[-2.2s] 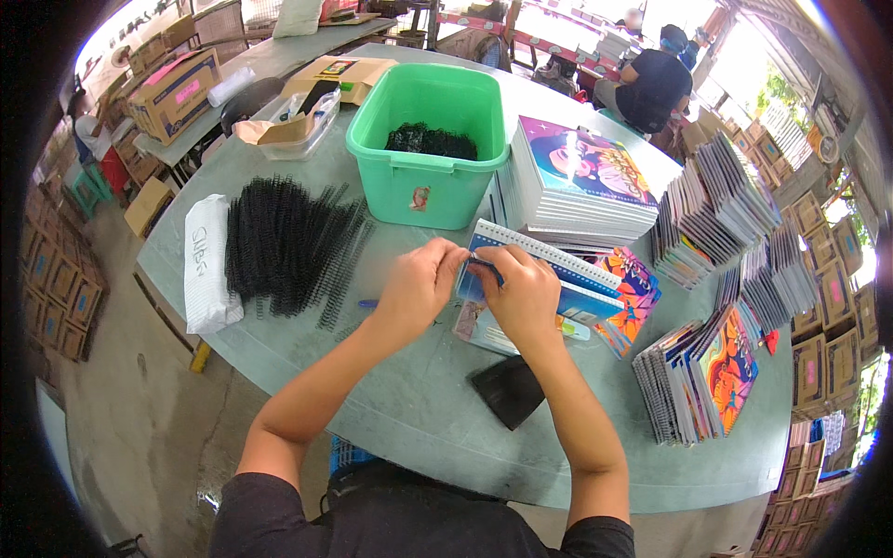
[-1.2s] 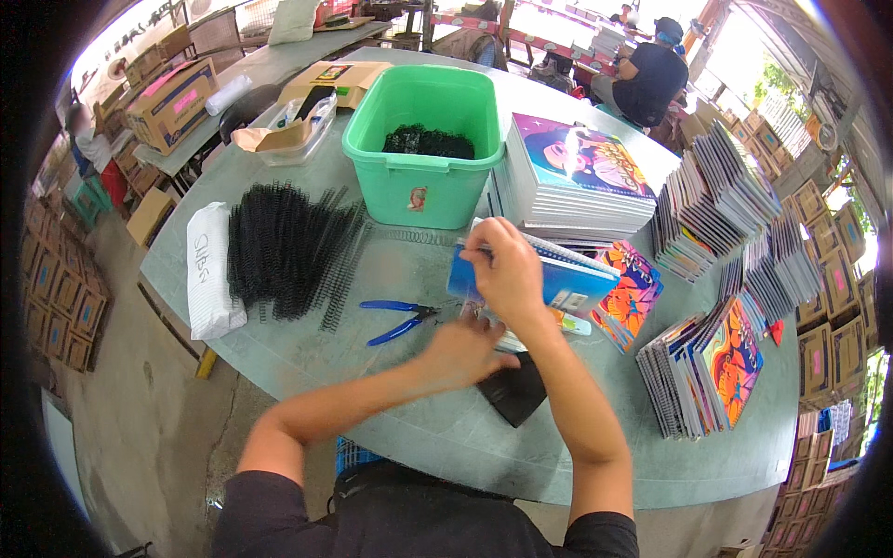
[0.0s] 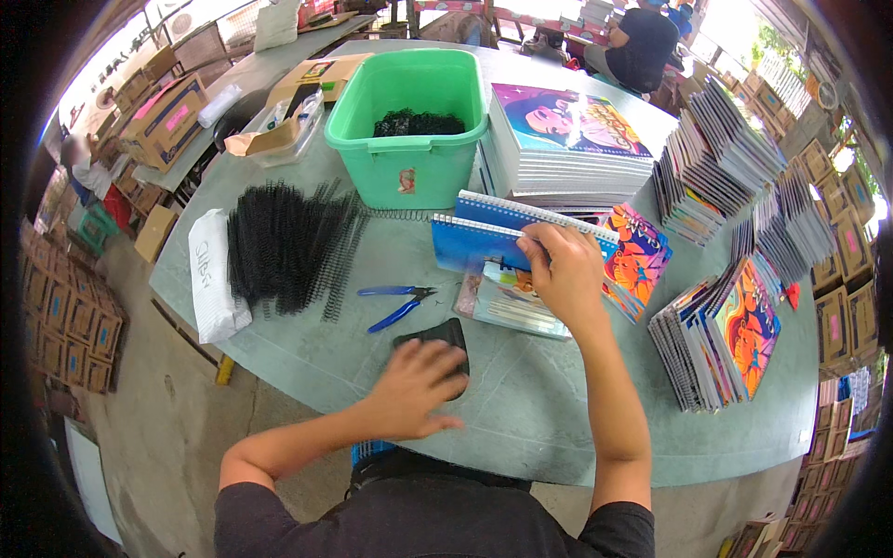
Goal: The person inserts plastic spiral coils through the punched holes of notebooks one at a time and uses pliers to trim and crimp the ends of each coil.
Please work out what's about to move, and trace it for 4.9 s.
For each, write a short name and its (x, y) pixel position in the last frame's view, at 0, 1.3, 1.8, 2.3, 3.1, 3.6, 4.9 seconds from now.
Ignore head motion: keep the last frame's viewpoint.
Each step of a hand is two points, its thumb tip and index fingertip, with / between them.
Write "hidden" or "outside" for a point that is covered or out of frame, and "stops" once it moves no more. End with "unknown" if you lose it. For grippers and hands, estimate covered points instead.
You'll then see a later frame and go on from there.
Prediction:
blue-handled pliers: (405, 301) (405, 301) (405, 301) (405, 301) (405, 301) (405, 301) (424, 256)
black rubber sole piece: (437, 356) (465, 253) (486, 225) (519, 222) (542, 328) (510, 359) (510, 359)
colorful notebook with blue back cover: (509, 252) (533, 249) (546, 257) (552, 256) (545, 244) (528, 257) (522, 262)
black spiral coil: (407, 215) hidden hidden hidden (520, 222) (496, 236) (543, 244)
left hand: (456, 407)/(465, 362) (453, 270)/(471, 244) (488, 263)/(503, 236) (484, 205)/(501, 168) (546, 314)/(558, 296) (593, 285)/(600, 268) (424, 279)/(433, 266)
right hand: (523, 241)/(530, 236) (527, 256)/(523, 244) (582, 270)/(581, 258) (597, 261)/(578, 256) (603, 260)/(573, 257) (574, 277)/(569, 271) (449, 231)/(435, 210)

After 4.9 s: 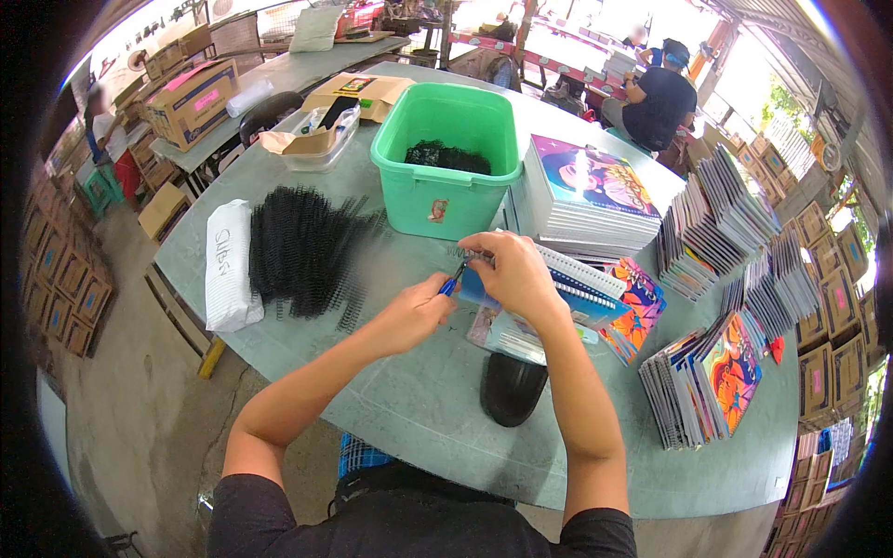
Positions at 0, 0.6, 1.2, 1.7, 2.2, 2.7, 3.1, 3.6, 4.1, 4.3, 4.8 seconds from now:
blue-handled pliers: (451, 283) (444, 303) (416, 311) (421, 342) stops
colorful notebook with blue back cover: (547, 297) (543, 301) (528, 272) (608, 267) (738, 369) stops
colorful notebook with blue back cover: (572, 275) (572, 275) (572, 275) (572, 275) (572, 275) (572, 275) (544, 287) (550, 291) stops
black spiral coil: (558, 285) (561, 293) (511, 240) (639, 323) (705, 373) hidden hidden hidden hidden hidden hidden
black spiral coil: hidden hidden hidden hidden (365, 271) (338, 270) (340, 319) (431, 260) (465, 256) (465, 264) (466, 265)
left hand: (448, 303)/(454, 293) (456, 284)/(465, 305) (428, 327)/(422, 307) (395, 323)/(387, 297) (357, 310)/(345, 293) (325, 264)/(318, 263) (334, 216)/(343, 204) (459, 266)/(452, 250) (475, 257)/(466, 249) (468, 275)/(450, 270) (475, 269)/(463, 281)
right hand: (477, 263)/(466, 243) (475, 263)/(478, 249) (522, 210)/(522, 181) (635, 268)/(642, 261) (710, 329)/(716, 335) (692, 312)/(707, 294) (510, 259)/(516, 247) (478, 271)/(500, 264) (496, 266)/(492, 253) (492, 272)/(489, 259) (491, 273)/(491, 262)

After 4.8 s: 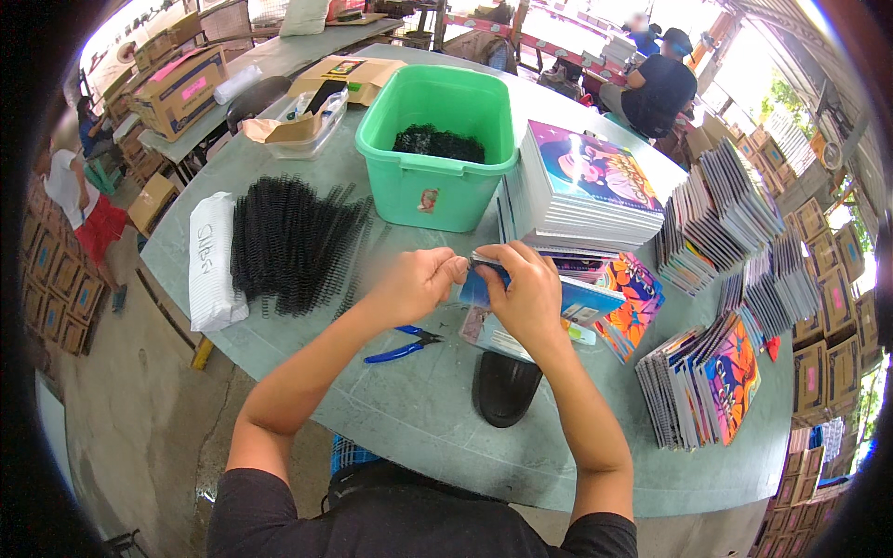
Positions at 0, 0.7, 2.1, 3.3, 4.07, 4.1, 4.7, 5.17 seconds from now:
black rubber sole piece: (505, 389) (505, 389) (482, 251) (530, 301) (557, 299) (555, 323) (489, 387) (489, 387)
colorful notebook with blue back cover: (550, 290) (546, 289) (542, 291) (561, 298) (544, 287) (543, 285) (546, 298) (528, 287)
black spiral coil: (458, 261) (439, 249) hidden (486, 246) (491, 246) (518, 256) (526, 281) (511, 266)
left hand: (468, 265)/(455, 278) (457, 255)/(444, 244) (470, 260)/(487, 226) (536, 303)/(545, 276) (568, 299)/(577, 273) (567, 304)/(575, 279) (560, 317)/(564, 298) (599, 325)/(610, 311)
right hand: (485, 270)/(484, 258) (482, 259)/(487, 241) (538, 294)/(535, 274) (581, 309)/(582, 292) (614, 304)/(584, 296) (611, 305)/(583, 296) (579, 318)/(585, 299) (585, 319)/(586, 312)

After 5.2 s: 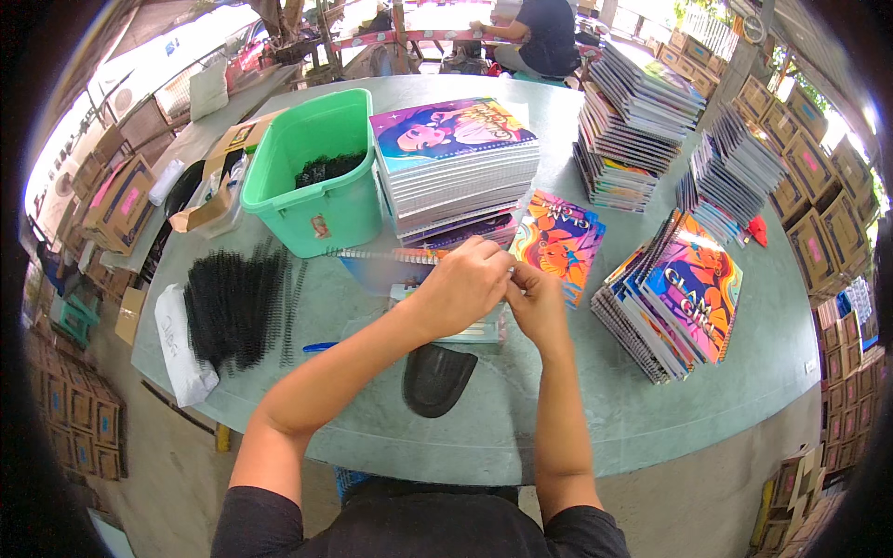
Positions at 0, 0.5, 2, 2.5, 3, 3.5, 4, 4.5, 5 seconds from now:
blue-handled pliers: (321, 347) (344, 361) (324, 322) (366, 326) stops
colorful notebook with blue back cover: (423, 271) (433, 271) (409, 267) (748, 176) (709, 285) stops
black spiral coil: (405, 257) (427, 256) (389, 255) (747, 162) (670, 254) stops
left hand: (505, 281)/(511, 263) (345, 377)/(356, 345) (351, 331)/(351, 306) (371, 341)/(367, 318) (371, 340)/(361, 313) stops
right hand: (500, 280)/(499, 273) (482, 267)/(486, 239) (403, 252)/(407, 227) (736, 125)/(751, 111) (741, 321)/(742, 303) (582, 294)/(570, 272) (523, 293)/(523, 269) (529, 281)/(526, 267) (534, 274)/(526, 256)

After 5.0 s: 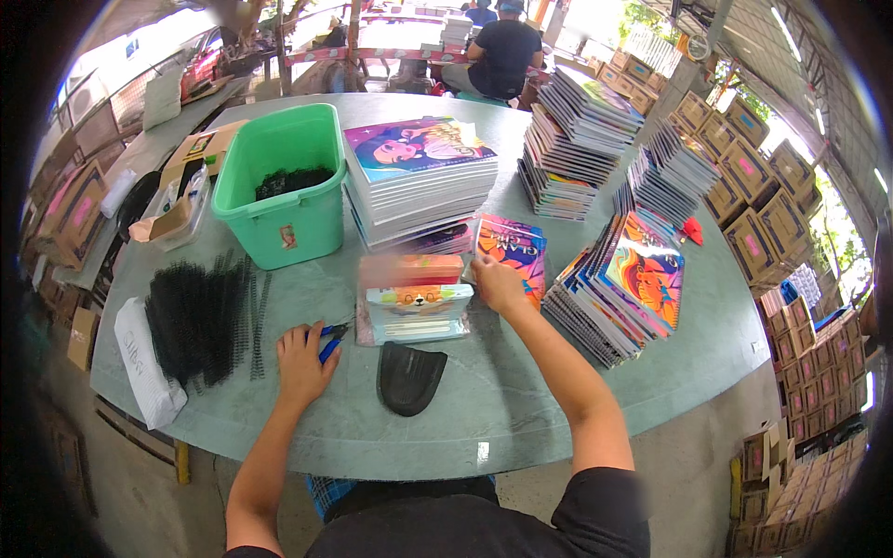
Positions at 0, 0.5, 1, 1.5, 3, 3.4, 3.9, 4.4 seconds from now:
colorful notebook with blue back cover: hidden (508, 241) (423, 236) (430, 240) (419, 260) (414, 263) (416, 267) (416, 277)
colorful notebook with blue back cover: (509, 257) (563, 178) (429, 191) (440, 195) (413, 219) (415, 219) (414, 235) (404, 249)
left hand: (335, 352)/(319, 324) (452, 292)/(444, 258) (405, 235)/(420, 173) (415, 242)/(435, 179) (355, 267)/(353, 250) (363, 273)/(350, 249) (395, 272)/(367, 208) (323, 284)/(313, 270)
right hand: (482, 279)/(474, 264) (583, 275)/(602, 260) (491, 268)/(514, 220) (473, 260)/(480, 235) (474, 271)/(479, 251) (464, 285)/(480, 256) (467, 237)/(483, 211) (481, 241)/(481, 237)

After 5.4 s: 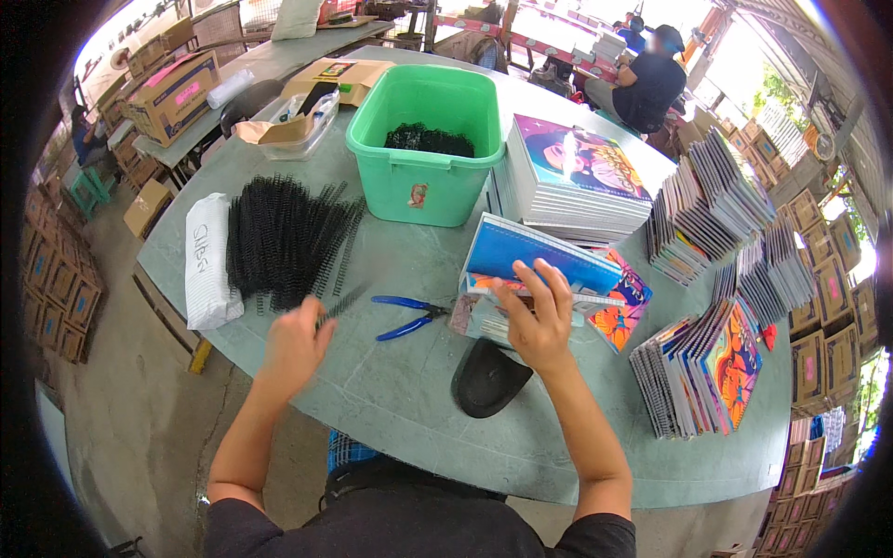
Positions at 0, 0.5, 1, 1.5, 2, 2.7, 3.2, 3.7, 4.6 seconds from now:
black rubber sole piece: (488, 378) (488, 378) (488, 378) (488, 378) (488, 378) (454, 288) (458, 313) (496, 297) (556, 261)
colorful notebook with blue back cover: (544, 297) (543, 283) (542, 282) (539, 282) (536, 279) (527, 271) (515, 272) (525, 269) (560, 289)
black spiral coil: (339, 306) (387, 266) (399, 269) (429, 251) (426, 239) (436, 235) (482, 239) (519, 233) (527, 254)
left hand: (335, 329)/(322, 317) (357, 245)/(345, 238) (466, 257)/(461, 245) (463, 252)/(450, 242) (437, 238)/(430, 228) (430, 259)/(434, 233) (450, 299)/(475, 276) (487, 294)/(502, 272) (540, 258)/(556, 227)
right hand: (510, 296)/(499, 280) (472, 250)/(497, 253) (483, 257)/(485, 241) (482, 261)/(480, 244) (471, 248)/(481, 235) (534, 262)/(539, 260) (520, 267)/(523, 261) (574, 291)/(572, 281) (602, 284)/(570, 278)

